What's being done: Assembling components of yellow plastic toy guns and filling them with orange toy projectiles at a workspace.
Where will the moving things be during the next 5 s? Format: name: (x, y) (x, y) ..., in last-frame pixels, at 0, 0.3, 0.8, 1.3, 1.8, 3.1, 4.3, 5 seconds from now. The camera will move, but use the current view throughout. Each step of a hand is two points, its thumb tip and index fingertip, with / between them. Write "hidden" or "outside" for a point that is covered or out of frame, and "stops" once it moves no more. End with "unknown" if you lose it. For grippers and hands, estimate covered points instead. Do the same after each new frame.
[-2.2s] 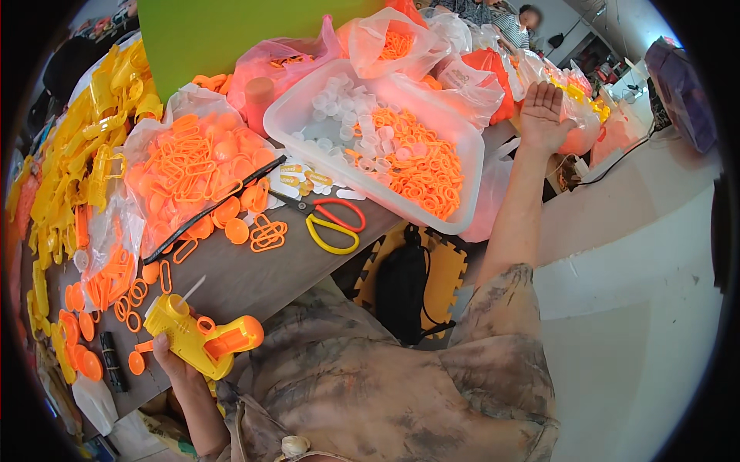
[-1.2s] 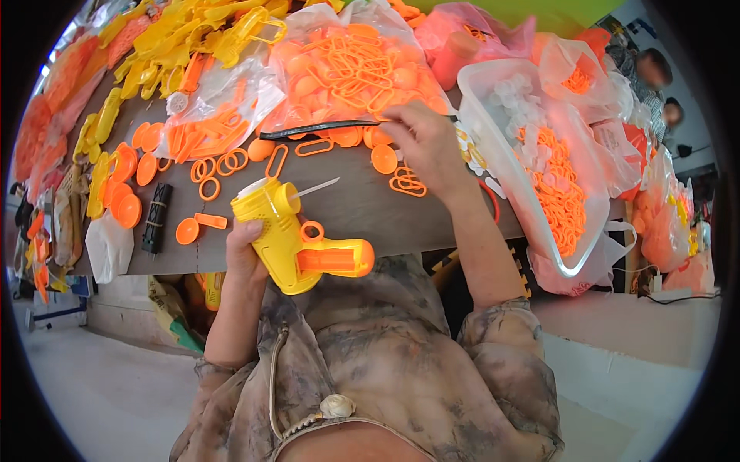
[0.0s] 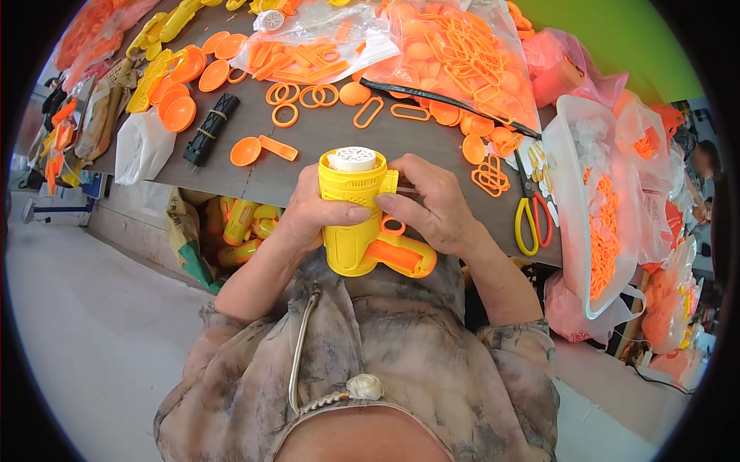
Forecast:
yellow toy gun: (353, 214) (324, 201) (321, 200) (324, 202) (329, 207) (360, 202) (369, 243) (349, 209)
small orange ring: (326, 95) (326, 95) (326, 95) (326, 95) (326, 95) (410, 175) (420, 231) (391, 181)
left hand: (360, 214)/(375, 167) (323, 196)/(343, 154) (311, 196)/(336, 151) (318, 204)/(342, 155) (322, 218)/(346, 159) (373, 194)/(382, 158) (384, 264)/(389, 195) (365, 210)/(375, 164)
right hand: (382, 200)/(386, 179) (380, 119)/(378, 109) (330, 75)/(328, 66) (335, 77)/(333, 68) (415, 136)/(415, 129) (409, 189)/(394, 129) (406, 253)/(418, 227) (415, 184)/(426, 153)

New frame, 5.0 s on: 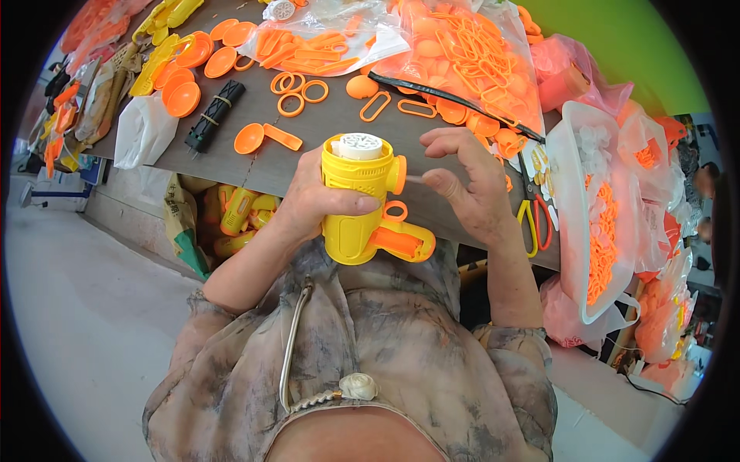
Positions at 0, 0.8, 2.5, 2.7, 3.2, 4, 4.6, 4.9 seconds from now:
yellow toy gun: (354, 201) (360, 204) (381, 217) (382, 215) (366, 209) (362, 195) (361, 205) (328, 245)
small orange ring: (399, 174) (410, 180) hidden hidden (402, 199) (389, 186) (394, 178) (366, 211)
orange nozzle collar: hidden hidden hidden hidden (529, 13) (522, 11) (430, 48) (373, 168)
left hand: (370, 202)/(382, 157) (370, 219)/(383, 165) (387, 227)/(405, 186) (389, 224)/(406, 182) (363, 221)/(390, 154) (347, 205)/(379, 146) (347, 209)/(379, 134) (291, 245)/(354, 190)
right hand: (421, 179)/(434, 149) (396, 197)/(406, 163) (373, 176)/(385, 162) (376, 170)/(380, 158) (522, 32)/(523, 31) (526, 9)/(531, 10) (449, 30)/(426, 25) (376, 151)/(354, 135)

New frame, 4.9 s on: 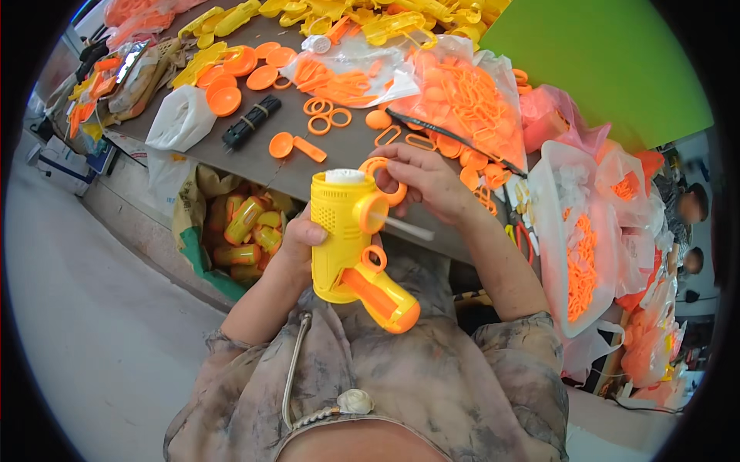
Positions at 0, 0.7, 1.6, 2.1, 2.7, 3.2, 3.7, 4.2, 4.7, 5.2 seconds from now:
yellow toy gun: (341, 237) (333, 280) (369, 318) (362, 315) (362, 316) (377, 309) (372, 249) (378, 250) (416, 220) (399, 223)
small orange ring: (375, 214) (379, 269) (408, 316) hidden hidden (420, 310) (409, 279) (411, 285) (444, 248) (426, 249)
orange nozzle collar: (383, 181) (365, 204) (387, 291) (378, 284) (380, 285) (401, 280) (430, 243) hidden hidden hidden
flat orange strip: (309, 149) (309, 149) (309, 149) (309, 149) (309, 149) (309, 149) (309, 149) (309, 149) (323, 145) (395, 189)
left hand: (313, 228)/(366, 197) (343, 300)/(360, 237) (373, 333)/(398, 276) (370, 327)/(383, 252) (370, 325)/(385, 260) (391, 332)/(404, 238) (349, 264)/(338, 224) (359, 262)/(352, 226) (318, 147)/(320, 139) (388, 196)/(400, 181)
right hand: (386, 167)/(368, 156) (372, 201)/(354, 182) (393, 295)/(368, 264) (379, 309)/(388, 276) (380, 301)/(392, 281) (418, 285)/(412, 239) (436, 228)/(420, 215) (448, 239)/(431, 223) (473, 207)/(454, 201) (449, 203)/(435, 196)

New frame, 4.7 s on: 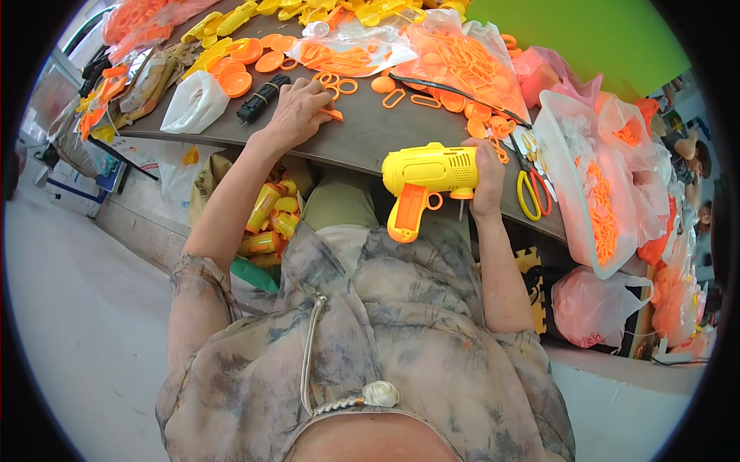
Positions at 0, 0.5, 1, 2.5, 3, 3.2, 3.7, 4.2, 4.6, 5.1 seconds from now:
yellow toy gun: (431, 170) (415, 172) (413, 177) (419, 154) (436, 136) (438, 129) (420, 177) (392, 299) (381, 316) (405, 127)
small orange ring: (462, 194) (445, 195) (442, 198) (447, 185) (455, 175) (461, 172) (446, 223) (444, 198) (442, 181) (440, 163)
flat orange strip: (333, 113) (408, 139) (407, 152) (406, 131) (410, 136) (412, 138) (417, 145) (392, 293) (385, 312) hidden
orange dome cap: hidden hidden hidden (229, 68) (294, 55) (370, 110) (362, 162) (334, 289) (323, 307) (352, 125)
left hand: (329, 115)/(330, 108) (402, 145)/(411, 132) (403, 165)/(408, 148) (231, 75)/(226, 70) (282, 42)/(285, 38) (360, 90)/(353, 91) (387, 172)/(382, 131) (359, 197)/(423, 245) (360, 237)/(430, 233) (342, 71)/(392, 91)
right hand: (484, 149)/(465, 148) (460, 146)/(446, 144) (456, 149)/(442, 147) (475, 142)/(456, 138) (490, 137)/(469, 131) (504, 131)/(486, 122) (494, 183)/(478, 164) (438, 332)/(451, 288) (452, 357)/(449, 331) (466, 104)/(450, 111)

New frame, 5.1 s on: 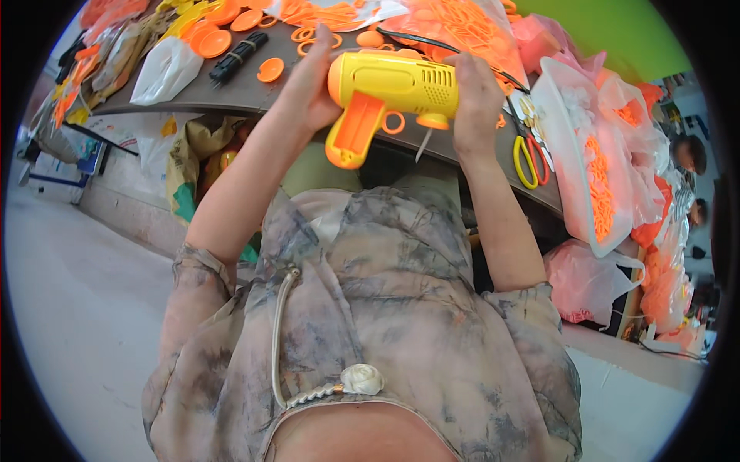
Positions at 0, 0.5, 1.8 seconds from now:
yellow toy gun: (395, 83) (406, 84) (381, 84)
orange dome cap: (335, 81) (356, 84) (353, 82)
orange oval loop: (417, 57) (417, 57) (384, 82)
left hand: (325, 24)/(381, 45) (382, 94)/(374, 63) (386, 91)/(371, 64)
right hand: (465, 60)/(446, 67) (469, 61)/(470, 62) (405, 79)/(393, 64)

